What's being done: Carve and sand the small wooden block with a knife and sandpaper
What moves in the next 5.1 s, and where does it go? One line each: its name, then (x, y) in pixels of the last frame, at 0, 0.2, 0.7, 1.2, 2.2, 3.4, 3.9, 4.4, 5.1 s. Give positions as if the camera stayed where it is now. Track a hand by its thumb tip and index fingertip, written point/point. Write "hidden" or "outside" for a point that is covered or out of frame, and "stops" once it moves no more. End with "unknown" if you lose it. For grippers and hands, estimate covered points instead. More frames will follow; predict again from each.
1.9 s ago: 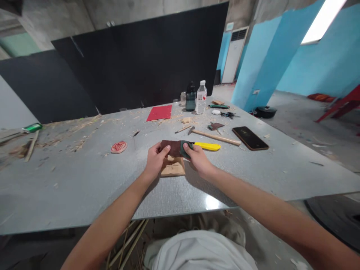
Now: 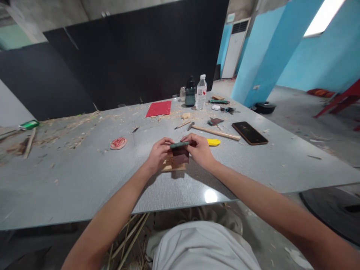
green-backed brown sandpaper: (179, 151) (179, 151) (178, 150) (177, 152) (177, 161) (195, 130) (194, 150) (190, 156) (176, 182)
small square wooden block: (174, 163) (174, 163) (174, 163) (174, 163) hidden (178, 164) (181, 175) (176, 189) (175, 181)
left hand: (172, 147)/(172, 145) (173, 145)/(174, 145) (179, 147)/(174, 144) (178, 149)/(176, 146) (178, 150)/(179, 151) (181, 167)/(178, 161) (174, 163)/(174, 171) (182, 209)/(165, 175) (182, 192)/(163, 164)
right hand: (186, 147)/(184, 146) (186, 147)/(183, 146) (183, 148)/(181, 144) (180, 147)/(181, 146) (178, 153)/(176, 155) (200, 130)/(200, 125) (200, 154)/(189, 142) (194, 158)/(186, 148) (186, 197)/(173, 190)

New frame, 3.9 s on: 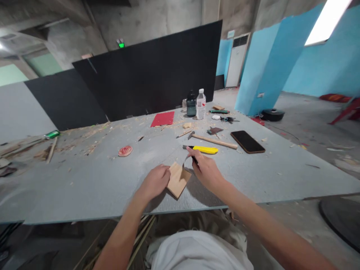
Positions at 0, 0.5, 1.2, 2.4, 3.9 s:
green-backed brown sandpaper: (190, 157) (186, 163) (174, 187) (174, 186) (173, 191)
small square wooden block: (178, 180) (175, 193) (176, 185) stops
left hand: (172, 169)/(173, 177) (179, 212)/(164, 180) (179, 197)/(163, 169) (179, 196)/(165, 170) (175, 197)/(163, 169)
right hand: (195, 161)/(186, 150) (191, 165)/(183, 155) (182, 200)/(171, 194) (184, 199)/(172, 190) (182, 204)/(166, 198)

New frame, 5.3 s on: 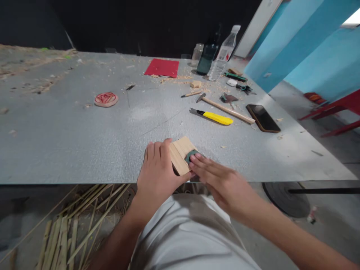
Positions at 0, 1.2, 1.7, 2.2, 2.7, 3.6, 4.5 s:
green-backed brown sandpaper: (192, 157) (186, 143) (182, 139) (176, 142) (176, 140) (195, 158) (174, 136)
small square wooden block: (184, 155) (181, 162) (179, 159) (179, 155) (177, 154) (185, 152) (176, 152)
left hand: (186, 168)/(173, 141) (181, 167)/(176, 152) (178, 167)/(175, 150) (174, 167)/(173, 150) (177, 167)/(172, 149) (180, 162)/(172, 148) (177, 163)/(169, 147)
right hand: (205, 176)/(186, 163) (188, 168)/(175, 152) (181, 159)/(171, 148) (173, 157)/(166, 149) (176, 158)/(169, 149) (201, 179)/(183, 164) (172, 152)/(167, 144)

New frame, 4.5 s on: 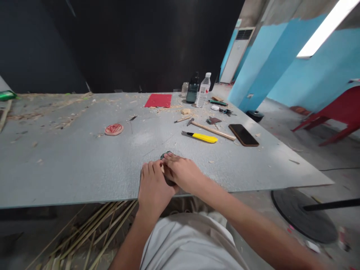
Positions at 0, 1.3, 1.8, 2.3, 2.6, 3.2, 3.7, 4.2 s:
green-backed brown sandpaper: (166, 156) (183, 169) (185, 174) (217, 151) (221, 154) stops
small square wooden block: (170, 170) (183, 170) (184, 170) (184, 169) (183, 170) (186, 167) (176, 164) (176, 164)
smartphone: (244, 135) (244, 135) (244, 135) (244, 135) (244, 134) (245, 126) (198, 166) (199, 167)
left hand: (173, 180)/(164, 165) (181, 182)/(173, 159) (179, 180)/(172, 163) (180, 178)/(172, 164) (179, 177)/(171, 163) (187, 170)/(181, 154) (197, 159)/(190, 155) (197, 156)/(191, 151)
right hand: (167, 169)/(163, 163) (197, 184)/(176, 176) (197, 193)/(178, 181) (216, 145)/(215, 135) (240, 133)/(250, 132) (238, 133)/(247, 129) (203, 175)/(208, 156) (209, 174)/(210, 161)

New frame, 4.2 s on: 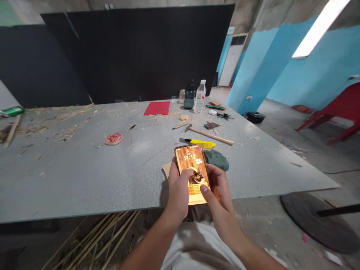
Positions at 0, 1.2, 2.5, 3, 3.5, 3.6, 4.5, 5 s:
green-backed brown sandpaper: (216, 160) (216, 160) (214, 159) (214, 158) (214, 158) (215, 156) (194, 164) (181, 176)
small square wooden block: (171, 172) (171, 172) (171, 172) (171, 172) (174, 173) (174, 173) (178, 174) (175, 175)
smartphone: (193, 175) (191, 175) (114, 161) stops
left hand: (191, 164)/(187, 158) (186, 166)/(184, 159) (120, 151)/(118, 151) (125, 150)/(117, 150) (179, 185)/(170, 160) (183, 195)/(173, 161) (178, 189)/(169, 159) (178, 189)/(168, 160)
right hand: (204, 181)/(205, 167) (200, 184)/(199, 162) (217, 167)/(213, 156) (215, 165)/(212, 155) (213, 161)/(208, 151) (214, 159)/(209, 152) (193, 168)/(187, 157) (196, 183)/(178, 176)

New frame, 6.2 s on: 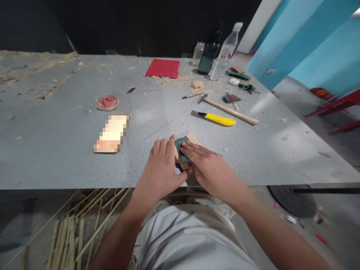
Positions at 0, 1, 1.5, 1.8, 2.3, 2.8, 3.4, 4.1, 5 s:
green-backed brown sandpaper: (183, 149) (183, 157) (187, 147) (188, 161) (191, 151) (195, 168) (187, 157) (190, 147) (195, 174)
small square wooden block: (188, 151) (188, 150) (190, 146) (188, 158) (188, 161) (189, 160) (187, 160) (189, 159) (191, 162)
left hand: (184, 166)/(178, 136) (183, 167)/(175, 136) (194, 173)/(179, 138) (193, 171)/(183, 137) (198, 179)/(185, 137) (191, 175)/(185, 136) (191, 175)/(187, 136) (196, 176)/(186, 137) (188, 175)/(185, 137)
right hand: (199, 165)/(179, 152) (199, 167)/(183, 155) (201, 160)/(183, 151) (204, 169)/(185, 163) (208, 164)/(189, 152) (213, 181)/(192, 166) (201, 170)/(184, 158) (203, 159)/(187, 150) (213, 185)/(192, 174)

